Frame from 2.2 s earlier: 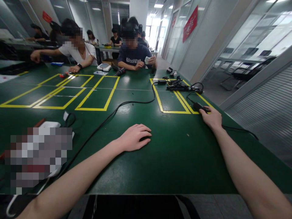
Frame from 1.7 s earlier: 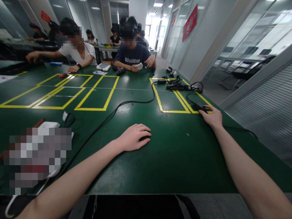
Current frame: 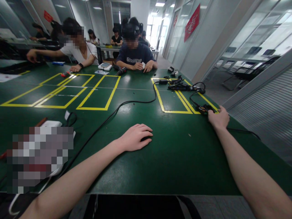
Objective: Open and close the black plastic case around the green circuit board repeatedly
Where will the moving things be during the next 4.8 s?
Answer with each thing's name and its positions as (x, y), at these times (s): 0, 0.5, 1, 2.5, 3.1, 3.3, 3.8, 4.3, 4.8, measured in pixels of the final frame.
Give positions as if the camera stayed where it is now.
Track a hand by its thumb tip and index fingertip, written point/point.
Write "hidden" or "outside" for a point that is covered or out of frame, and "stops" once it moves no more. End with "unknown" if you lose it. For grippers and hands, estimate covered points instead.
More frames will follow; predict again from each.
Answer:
green circuit board with attached black power cord: (205, 109) (203, 109) (200, 109) (148, 137) (147, 135) (146, 133) (145, 130) (145, 129) (144, 132)
black plastic case base: (202, 112) (199, 112) (196, 111) (151, 150) (144, 139) stops
black plastic case lid: (208, 108) (205, 108) (204, 108) (151, 125) (148, 123) stops
left hand: (151, 140)/(153, 139) (151, 140)/(153, 138) (151, 140)/(153, 138) (152, 145)/(150, 132) (141, 134)/(141, 131) (141, 132)/(140, 130) (139, 129)/(138, 128) (140, 126)/(138, 128) (140, 131)/(135, 131)

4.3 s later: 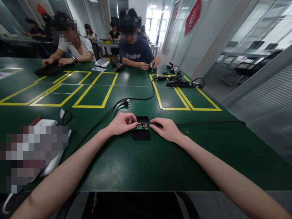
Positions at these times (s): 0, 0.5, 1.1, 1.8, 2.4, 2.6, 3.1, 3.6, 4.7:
green circuit board with attached black power cord: (142, 126) (141, 130) stops
left hand: (138, 124)/(135, 125) (137, 129)/(132, 129) (137, 132)/(132, 131) (140, 132)/(135, 132) (135, 132)/(134, 132) (135, 130)/(135, 131) (135, 130)/(135, 127) (136, 123)/(138, 116) (137, 124)/(139, 118)
right hand: (150, 125)/(149, 125) (148, 129)/(148, 130) (148, 131)/(148, 132) (150, 130)/(150, 130) (149, 134)/(149, 131) (149, 134)/(149, 132) (150, 128)/(148, 130) (148, 123)/(145, 115) (150, 124)/(146, 116)

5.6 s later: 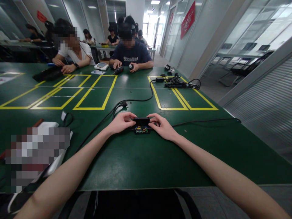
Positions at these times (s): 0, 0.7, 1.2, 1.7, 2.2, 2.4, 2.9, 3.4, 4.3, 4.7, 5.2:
black plastic case lid: (142, 122) (142, 121) (142, 123) (143, 123) (143, 124) (143, 127) (144, 128) (144, 128) (145, 129) stops
left hand: (136, 124)/(137, 120) (136, 124)/(137, 120) (137, 118)/(137, 121) (138, 122)/(138, 121) (136, 124)/(137, 123) (138, 128)/(138, 126) (136, 135)/(139, 128) (138, 130)/(141, 127) (145, 134)/(142, 130) stops
right hand: (149, 124)/(146, 119) (149, 124)/(146, 119) (149, 126)/(146, 120) (149, 121)/(145, 123) (149, 123)/(146, 124) (149, 128)/(145, 126) (148, 135)/(145, 126) (145, 134)/(143, 127) (145, 134)/(146, 130) stops

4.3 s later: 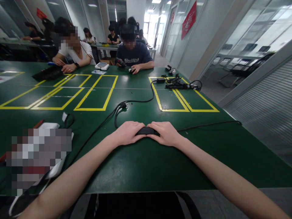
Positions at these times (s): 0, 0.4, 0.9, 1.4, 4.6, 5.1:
green circuit board with attached black power cord: (144, 133) (144, 133) (144, 133) (144, 133) (144, 133) (165, 120)
black plastic case base: (146, 133) (147, 134) (147, 135) (148, 135) (199, 110) (189, 110)
black plastic case lid: (146, 130) (147, 130) (147, 132) (148, 132) (204, 107) (196, 107)
right hand: (147, 135)/(147, 131) (147, 136)/(147, 130) (147, 137)/(148, 130) (147, 138)/(154, 134) (202, 106)/(218, 101) unknown

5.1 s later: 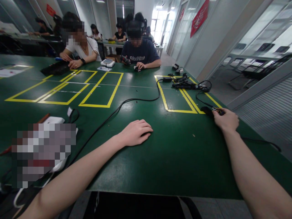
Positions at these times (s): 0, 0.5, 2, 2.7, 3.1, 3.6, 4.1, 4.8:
green circuit board with attached black power cord: (201, 110) (193, 109) (150, 135) (148, 133) (147, 130) (148, 127) (149, 136) (148, 133)
black plastic case base: (196, 112) (186, 111) (150, 147) (151, 141) (151, 141) (151, 141) (151, 141) (149, 136)
black plastic case lid: (204, 109) (196, 109) (148, 121) stops
left hand: (150, 134)/(152, 133) (150, 135)/(152, 134) (148, 137)/(147, 127) (147, 133)/(144, 129) (146, 131)/(145, 126) (143, 128)/(142, 127) (141, 137)/(141, 137) (140, 133)/(139, 133)

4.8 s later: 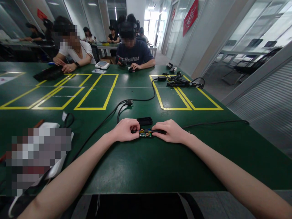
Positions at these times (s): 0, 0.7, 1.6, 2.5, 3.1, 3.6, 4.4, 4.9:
black plastic case lid: (145, 121) (145, 121) (147, 125) (146, 131) (146, 131) (147, 133) (148, 131) (149, 131)
left hand: (138, 134)/(136, 134) (141, 133)/(135, 133) (140, 127)/(141, 123) (143, 132)/(141, 129) (145, 142)/(145, 131) (142, 137)/(145, 132) (147, 136)/(145, 131) (147, 136)/(147, 130)
right hand: (153, 134)/(152, 133) (152, 133)/(154, 134) (152, 127)/(148, 125) (151, 139)/(150, 134) (151, 139)/(149, 134) (150, 137)/(146, 131) (147, 136)/(151, 131) (148, 137)/(151, 132)

